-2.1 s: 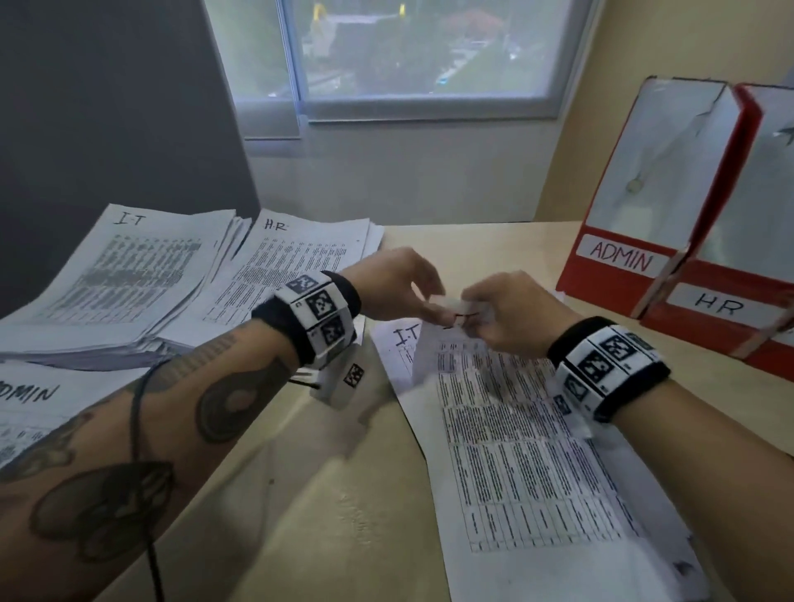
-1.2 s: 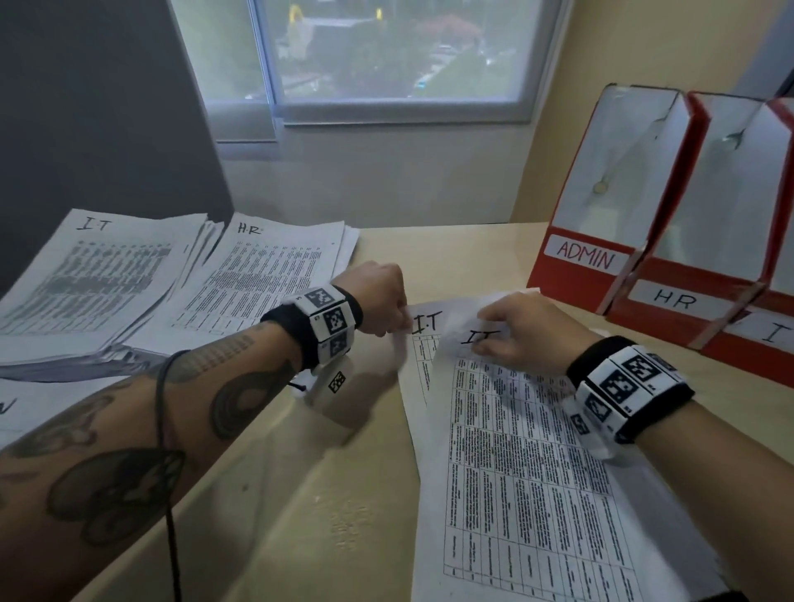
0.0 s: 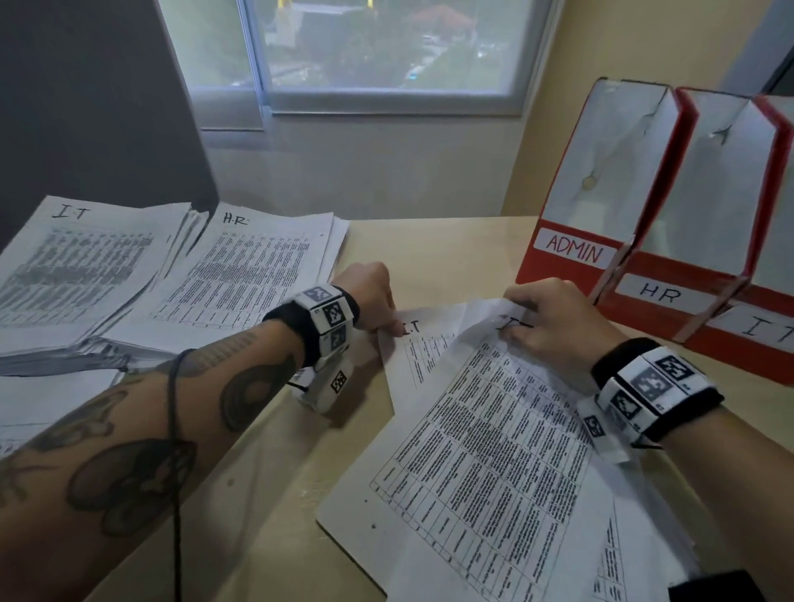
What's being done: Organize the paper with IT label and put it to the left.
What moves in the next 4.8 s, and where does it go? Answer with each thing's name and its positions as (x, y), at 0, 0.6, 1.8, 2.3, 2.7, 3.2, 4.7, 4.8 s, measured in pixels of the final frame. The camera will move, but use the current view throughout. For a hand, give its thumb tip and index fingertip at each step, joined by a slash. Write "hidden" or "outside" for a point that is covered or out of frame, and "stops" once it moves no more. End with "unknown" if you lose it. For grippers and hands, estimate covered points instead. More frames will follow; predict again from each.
thin sheaf of IT-labeled papers: (490, 457) (472, 456) (473, 462) (484, 462) (483, 458) (462, 454) (454, 456) (450, 456)
left hand: (406, 331)/(390, 320) (370, 300)/(373, 300) (396, 308)/(402, 279) (417, 292)/(407, 299) (398, 333)/(386, 313) (390, 297)/(394, 299) (378, 293)/(380, 287) (386, 298)/(377, 285)
right hand: (500, 335)/(502, 330) (474, 334)/(493, 339) (482, 340)/(481, 331) (494, 347)/(493, 339) (506, 328)/(503, 319) (481, 319)/(476, 316) (469, 319)/(465, 324) (463, 322)/(457, 324)

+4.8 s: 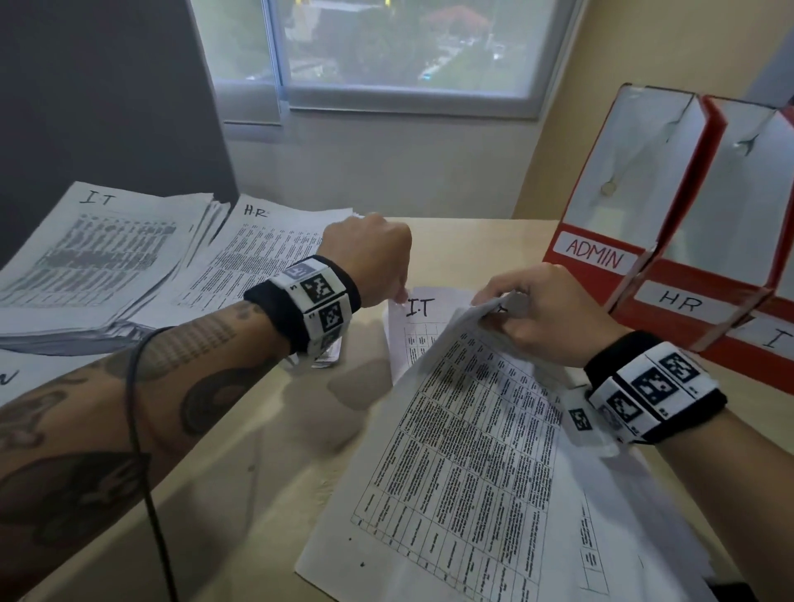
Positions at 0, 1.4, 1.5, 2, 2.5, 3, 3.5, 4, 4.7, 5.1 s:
thin sheaf of IT-labeled papers: (465, 453) (464, 450) (461, 455) (451, 468) (462, 459) (493, 466) (468, 451) (470, 465) (475, 462) (471, 405)
left hand: (406, 295)/(398, 282) (431, 304)/(418, 283) (439, 312)/(432, 268) (447, 286)/(436, 255) (488, 310)/(490, 290) (441, 340)/(421, 312) (435, 306)/(420, 303) (433, 344)/(409, 307) (447, 321)/(443, 281) (519, 297)/(502, 259)
right hand: (483, 321)/(478, 323) (495, 332)/(501, 327) (485, 333)/(491, 325) (485, 330)/(492, 330) (489, 324)/(497, 322) (543, 348)/(535, 328) (507, 323)/(506, 318) (534, 332)/(546, 330) (528, 334)/(521, 273) (543, 258)/(548, 259)

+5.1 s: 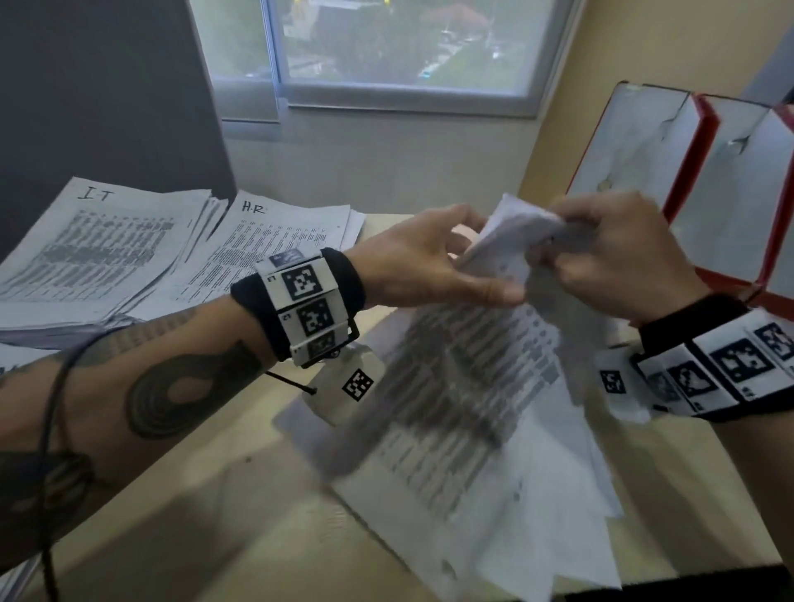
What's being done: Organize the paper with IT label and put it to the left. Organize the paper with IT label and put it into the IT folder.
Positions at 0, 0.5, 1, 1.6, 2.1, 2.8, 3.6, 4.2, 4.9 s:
thin sheaf of IT-labeled papers: (465, 397) (495, 179) (510, 207) (513, 200) (529, 209) (521, 195) (236, 135) (84, 261) (103, 274)
thick stack of IT-labeled papers: (93, 256) (93, 256) (93, 256) (93, 256) (93, 256) (93, 256) (93, 256) (93, 256) (38, 268)
left hand: (513, 290)/(496, 253) (438, 107)/(422, 118) (458, 227)/(439, 226) (465, 200)/(445, 203) (466, 5)/(431, 53) (463, 172)/(456, 179) (186, 145)/(160, 155) (45, 271)/(8, 272) (57, 261)/(16, 275)
right hand: (537, 253)/(542, 253) (605, 132)/(659, 102) (565, 216)/(569, 204) (591, 201)/(616, 172) (646, 108)/(709, 6) (568, 213)/(582, 194) (435, 286)/(436, 277) (164, 232)/(181, 237) (133, 242)/(187, 215)

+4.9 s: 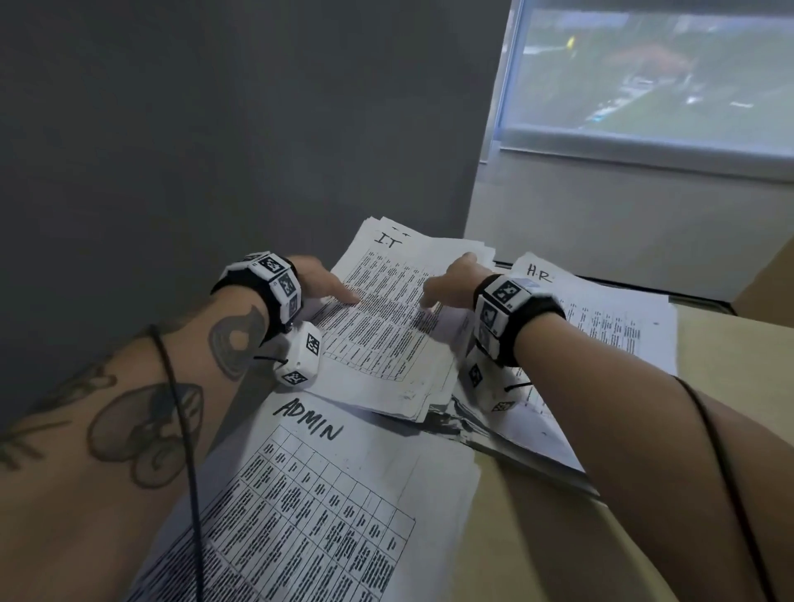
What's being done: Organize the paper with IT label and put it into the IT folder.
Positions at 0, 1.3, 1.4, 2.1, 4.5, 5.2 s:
thick stack of IT-labeled papers: (391, 325) (749, 7) outside outside outside outside
left hand: (360, 297)/(318, 300) outside (657, 15)/(649, 2) outside outside outside
right hand: (426, 292)/(470, 270) (780, 41)/outside outside outside unknown

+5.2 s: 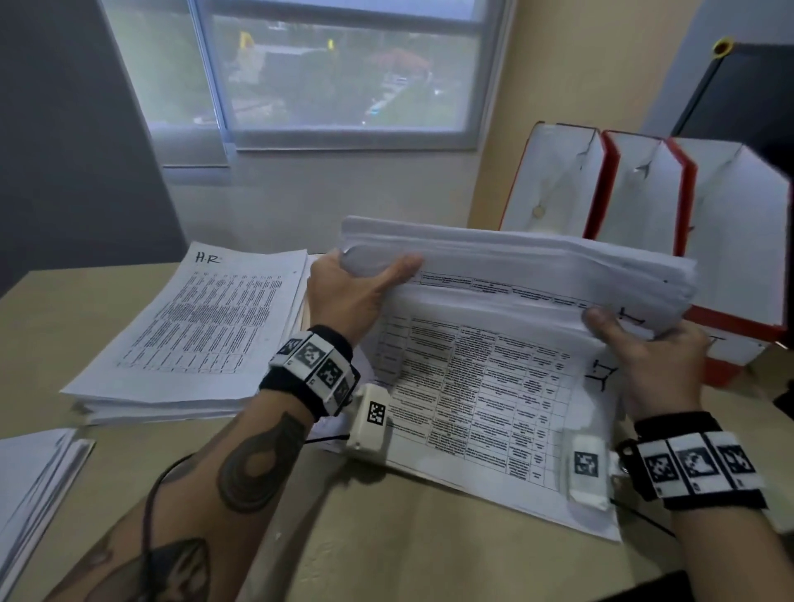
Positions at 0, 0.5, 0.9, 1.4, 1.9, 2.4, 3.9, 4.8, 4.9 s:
thick stack of IT-labeled papers: (496, 372) (497, 375) (498, 293) (474, 363) (455, 458) (452, 443) (451, 418) (457, 279) (468, 277)
left hand: (422, 261)/(389, 255) (404, 339)/(391, 310) (435, 231)/(432, 197) (407, 272)/(393, 270) (380, 397)/(334, 352) (387, 347)/(372, 337) (471, 369)/(468, 332) (420, 234)/(390, 215) (420, 219)/(395, 237)
right hand: (591, 312)/(606, 299) (605, 316)/(616, 301) (658, 297)/(742, 288) (503, 307)/(551, 277) (463, 403)/(474, 372) (531, 388)/(519, 372) (511, 376)/(520, 323) (537, 235)/(552, 218) (536, 223)/(557, 202)

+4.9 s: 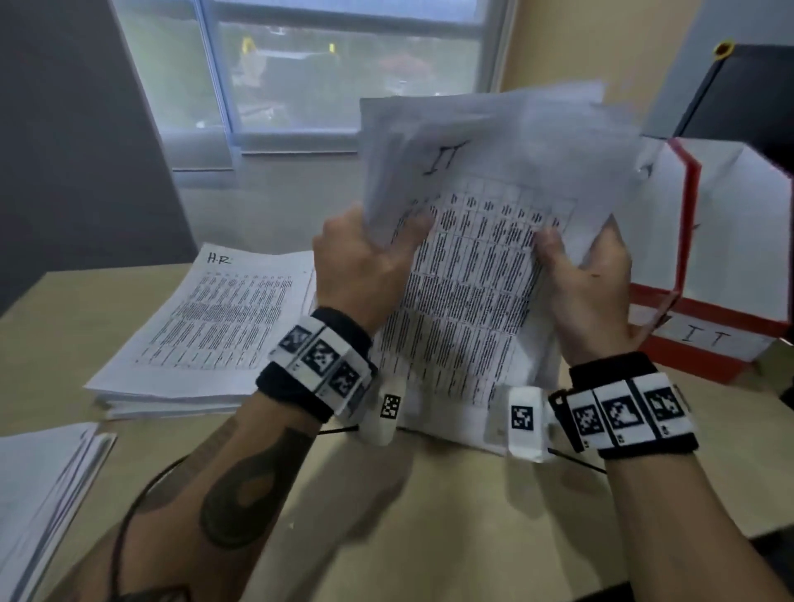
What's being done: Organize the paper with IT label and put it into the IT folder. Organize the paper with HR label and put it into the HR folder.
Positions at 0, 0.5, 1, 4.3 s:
thick stack of IT-labeled papers: (478, 273) (461, 239) (463, 203) hidden
left hand: (431, 216)/(407, 235) (411, 170)/(397, 172) (415, 99)/(382, 98) (438, 388)/(435, 361)
right hand: (545, 220)/(564, 200) (542, 214)/(546, 194) (549, 134)/(558, 122) (576, 191)/(581, 175)

